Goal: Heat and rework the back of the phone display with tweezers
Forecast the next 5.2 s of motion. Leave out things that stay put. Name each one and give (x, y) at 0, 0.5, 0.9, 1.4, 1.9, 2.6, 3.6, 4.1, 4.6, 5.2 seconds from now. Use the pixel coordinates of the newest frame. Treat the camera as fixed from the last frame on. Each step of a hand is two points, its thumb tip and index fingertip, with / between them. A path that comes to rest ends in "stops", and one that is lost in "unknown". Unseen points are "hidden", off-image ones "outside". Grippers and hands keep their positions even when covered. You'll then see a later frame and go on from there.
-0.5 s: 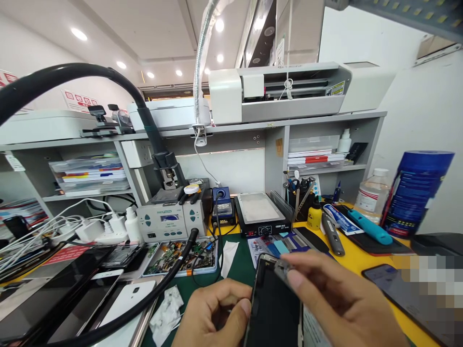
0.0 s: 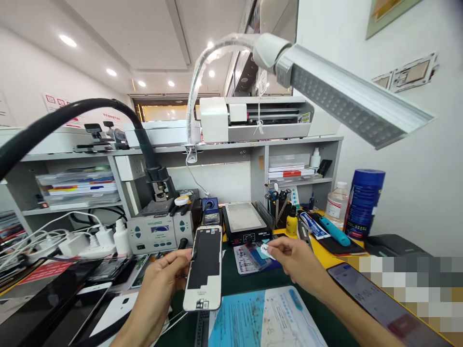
phone display panel: (205, 267) (206, 274) (212, 288) (231, 316) (239, 292) (167, 243) (153, 231) (153, 231) (154, 231) (165, 237)
double-edge razor blade: (266, 250) (278, 243) (279, 243) hidden hidden hidden hidden hidden hidden hidden
black soldering iron: (208, 205) (208, 205) (208, 205) (208, 205) (208, 205) (208, 205) (208, 205) (213, 202) (211, 197) (254, 189)
left hand: (197, 253)/(199, 252) (198, 258)/(200, 256) (206, 267)/(210, 269) (225, 289)/(228, 291) (240, 273)/(232, 284) (158, 231)/(162, 240) (137, 230)/(142, 230) (138, 229)/(142, 229) (138, 230)/(143, 229) (149, 230)/(155, 237)
right hand: (266, 245)/(267, 250) (276, 240)/(277, 238) (277, 241)/(277, 238) (242, 278)/(247, 289) (246, 267)/(244, 271) (267, 234)/(265, 237) unknown

